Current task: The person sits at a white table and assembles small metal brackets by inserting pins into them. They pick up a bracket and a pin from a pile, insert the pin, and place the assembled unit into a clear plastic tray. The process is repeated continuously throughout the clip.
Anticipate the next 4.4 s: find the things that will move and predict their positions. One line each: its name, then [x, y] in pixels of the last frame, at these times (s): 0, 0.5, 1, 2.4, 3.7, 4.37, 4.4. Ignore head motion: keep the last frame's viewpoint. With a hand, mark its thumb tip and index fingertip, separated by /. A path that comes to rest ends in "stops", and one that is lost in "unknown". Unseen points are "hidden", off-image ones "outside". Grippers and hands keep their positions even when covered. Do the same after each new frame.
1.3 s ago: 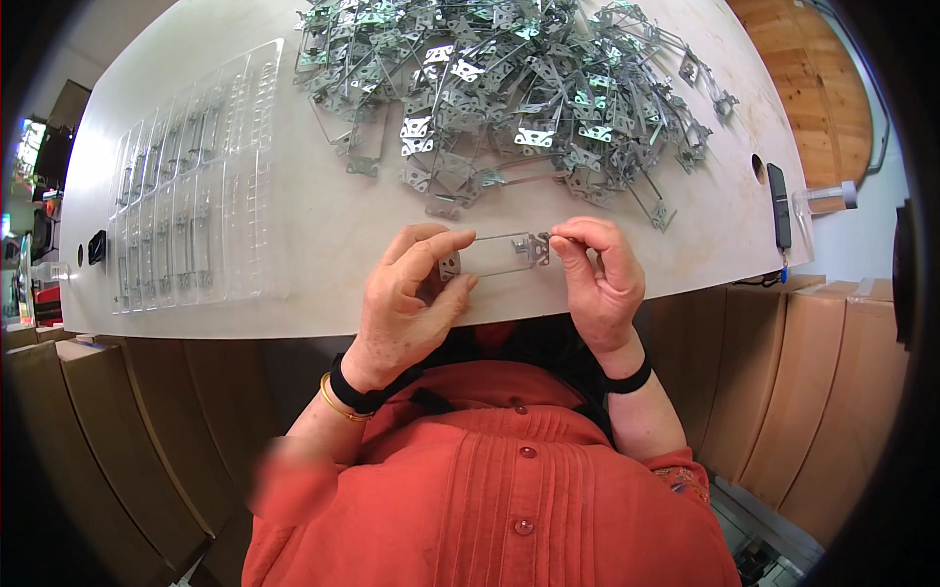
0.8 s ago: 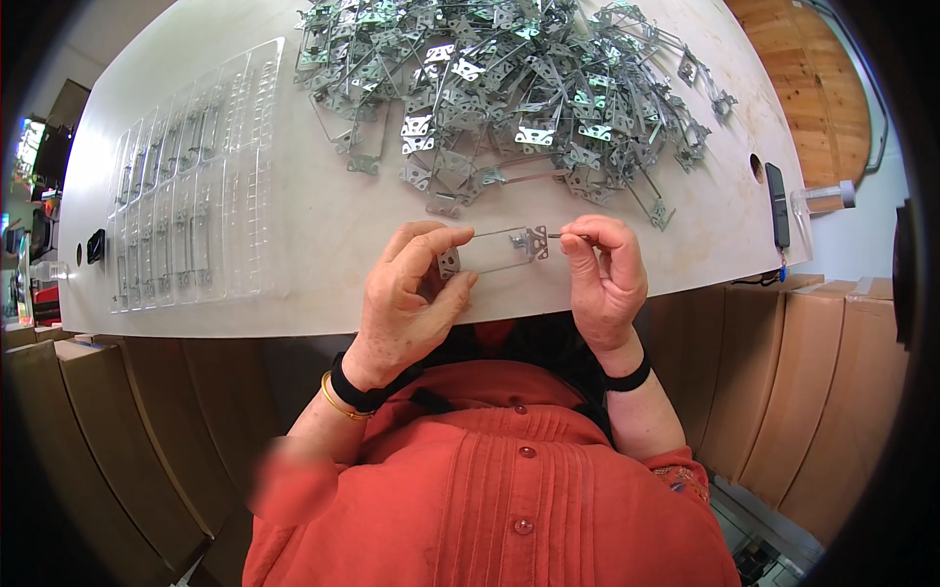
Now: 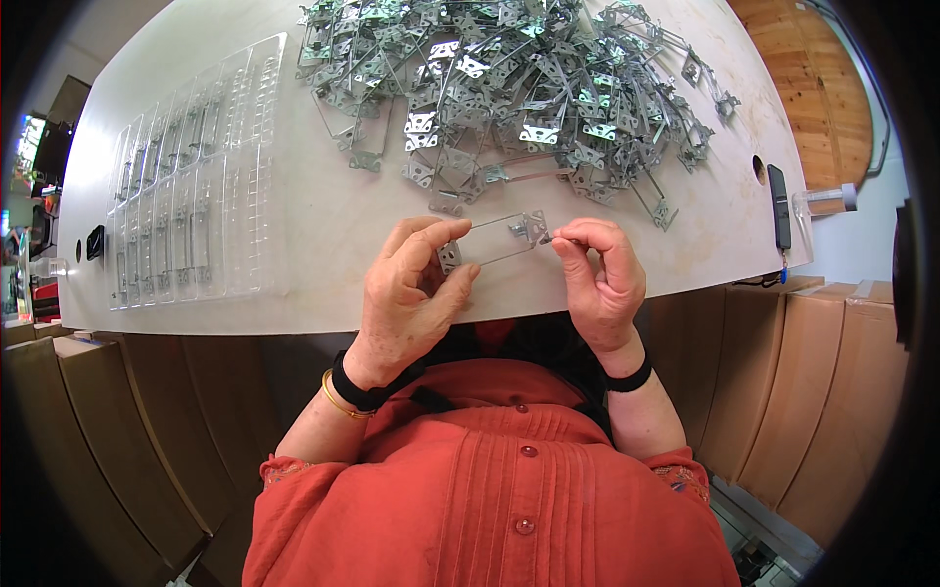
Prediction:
small metal pin tool: [549, 241] [551, 242] [549, 242] [549, 243] [547, 244] [572, 229] [572, 229]
right hand: [558, 240]/[567, 232] [557, 241]/[567, 234] [556, 241]/[566, 234] [554, 243]/[564, 236] [554, 245]/[567, 239] [583, 225]/[590, 215] [583, 225]/[589, 216]

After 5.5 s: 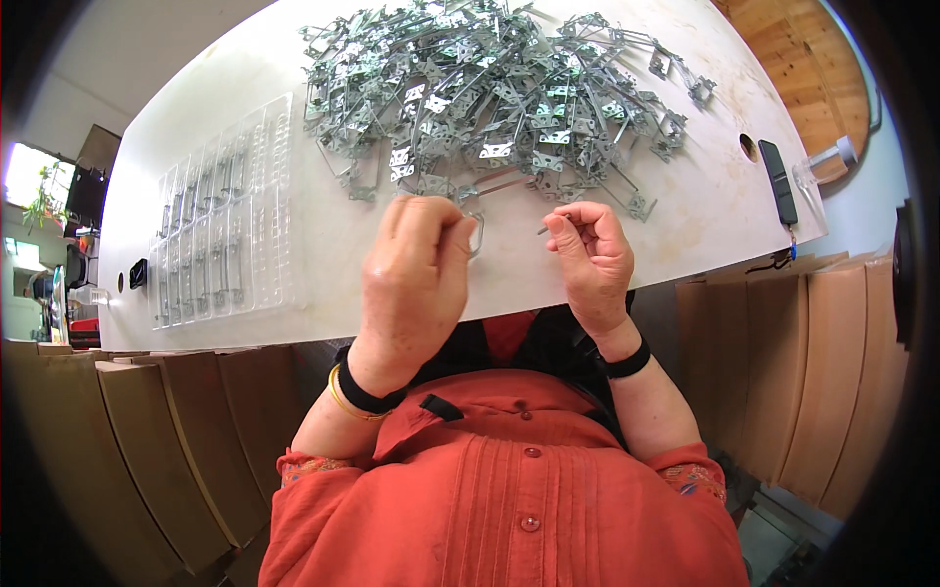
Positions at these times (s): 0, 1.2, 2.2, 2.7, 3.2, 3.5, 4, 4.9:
metal wire bracket with end plates: [473, 235] [462, 251] [470, 266] stops
small metal pin tool: [545, 229] [531, 230] [520, 242] stops
left hand: [456, 217]/[452, 220] [436, 269]/[425, 239] [451, 291]/[440, 251] stops
right hand: [551, 221]/[559, 215] [539, 226]/[545, 217] [527, 238]/[532, 229] stops

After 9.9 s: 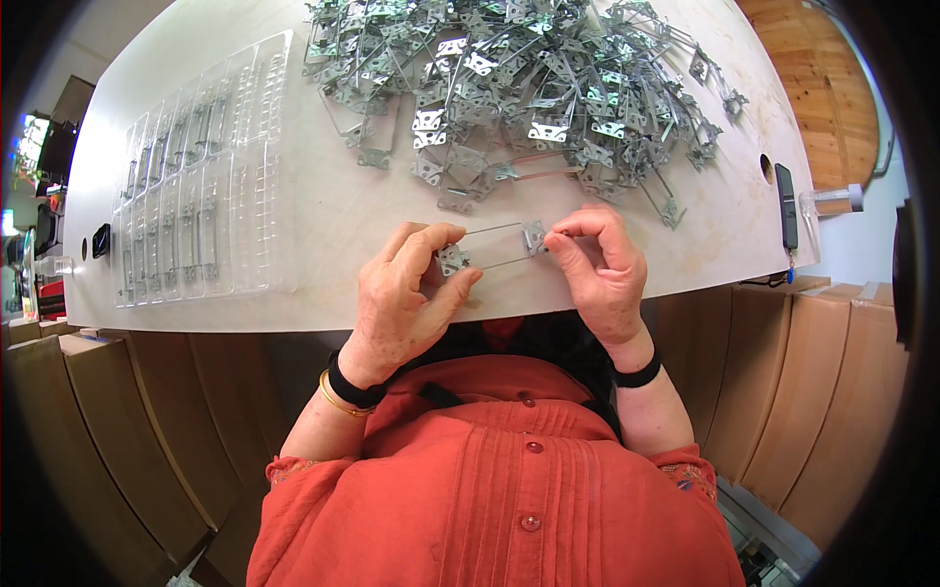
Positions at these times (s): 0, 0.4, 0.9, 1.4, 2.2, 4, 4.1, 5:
metal wire bracket with end plates: [494, 246] [496, 246] [470, 255] [474, 266] [224, 228] stops
small metal pin tool: [545, 247] [563, 234] [557, 235] [560, 234] [561, 230] [590, 233] stops
right hand: [549, 240]/[564, 234] [570, 225]/[579, 221] [562, 224]/[573, 219] [569, 223]/[577, 221] [570, 219]/[579, 214] [604, 217]/[609, 217] stops

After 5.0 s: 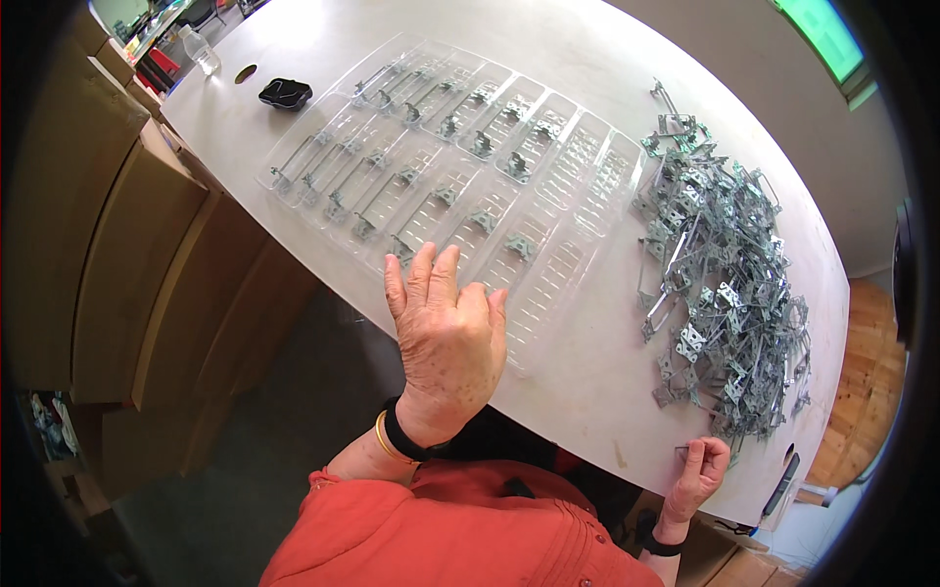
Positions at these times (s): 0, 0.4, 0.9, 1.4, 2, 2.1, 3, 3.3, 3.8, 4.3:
small metal pin tool: [681, 448] [681, 447] [681, 446] [674, 440] [668, 434] [669, 432] hidden hidden hidden hidden
left hand: [493, 297]/[479, 292] [494, 296]/[480, 279] [485, 302]/[480, 274] [550, 366]/[558, 348] [597, 403]/[609, 376] [597, 402]/[611, 375] [576, 359]/[586, 332] [607, 377]/[595, 354] [618, 373]/[591, 349] [606, 367]/[601, 342]
right hand: [696, 443]/[700, 444] [696, 443]/[700, 444] [694, 442]/[698, 443] [685, 436]/[691, 436] [676, 427]/[682, 427] [676, 426]/[682, 426] [672, 407]/[680, 409] [666, 394]/[676, 399] [666, 381]/[675, 383] [677, 397]/[683, 396]

